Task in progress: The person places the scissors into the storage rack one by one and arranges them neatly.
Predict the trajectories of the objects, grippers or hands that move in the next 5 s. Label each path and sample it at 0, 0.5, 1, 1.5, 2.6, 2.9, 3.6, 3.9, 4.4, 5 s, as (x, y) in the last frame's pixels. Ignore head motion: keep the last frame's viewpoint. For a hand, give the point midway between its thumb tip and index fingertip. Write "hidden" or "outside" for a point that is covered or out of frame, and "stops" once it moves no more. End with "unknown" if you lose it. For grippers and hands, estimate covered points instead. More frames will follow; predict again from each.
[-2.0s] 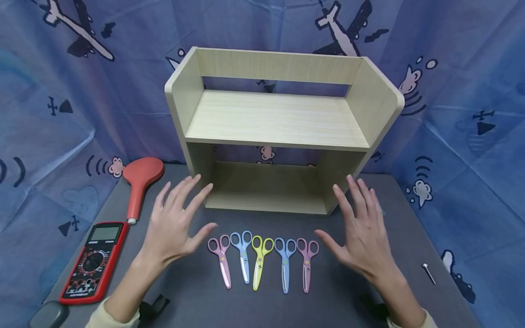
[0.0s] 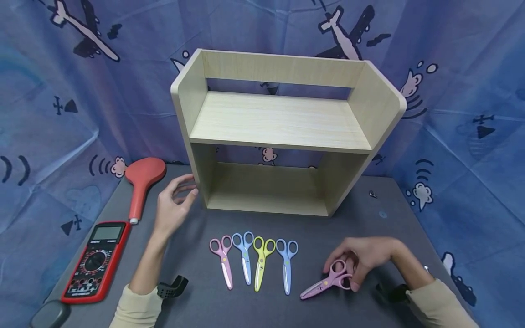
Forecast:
pink scissors: (328, 282) (301, 208) (266, 129) (233, 112) (209, 119) stops
blue scissors: (287, 262) (287, 262) (287, 262) (287, 262) (287, 262) (287, 262) (287, 262) (288, 263) (294, 265) (291, 240)
right hand: (345, 276) (324, 217) (283, 141) (240, 122) (230, 127) (262, 161) (297, 242) (297, 247) (306, 264) (312, 245)

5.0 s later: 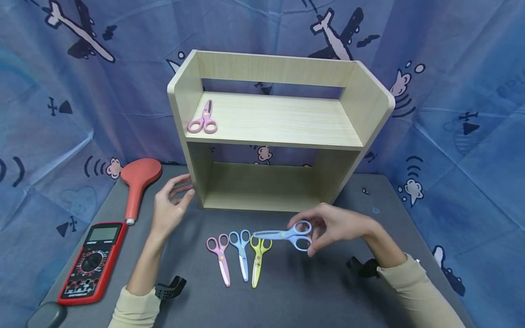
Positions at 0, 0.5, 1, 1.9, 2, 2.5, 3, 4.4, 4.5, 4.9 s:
blue scissors: (286, 236) (273, 141) (246, 115) (233, 119) stops
yellow scissors: (258, 258) (258, 258) (258, 258) (258, 258) (258, 258) (258, 258) (258, 257) (271, 177) (274, 155) (267, 119)
right hand: (307, 241) (289, 155) (254, 126) (248, 129) (254, 134) (270, 212) (269, 241) (288, 190) (289, 169) (274, 129)

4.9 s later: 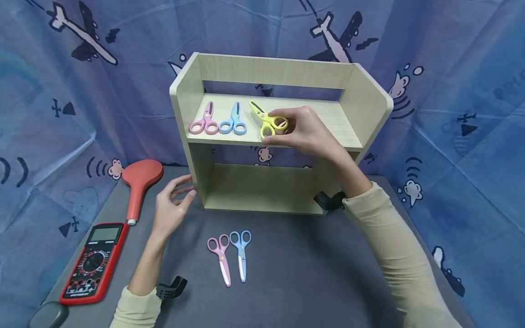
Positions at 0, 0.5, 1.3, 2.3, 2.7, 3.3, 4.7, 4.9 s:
blue scissors: (241, 253) (241, 253) (241, 253) (241, 255) (251, 262) (262, 266) (289, 123) (287, 122)
right hand: (274, 130) (267, 127) (272, 164) (252, 239) (265, 256) (279, 267) (296, 130) (295, 130)

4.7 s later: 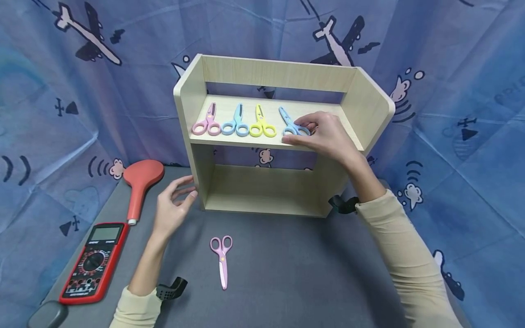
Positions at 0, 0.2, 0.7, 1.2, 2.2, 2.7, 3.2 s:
pink scissors: (222, 259) (222, 259) (222, 259) (222, 259) (227, 262) (237, 269) (249, 225)
right hand: (298, 132) (297, 132) (298, 141) (251, 210) (238, 249) (255, 271) (268, 236)

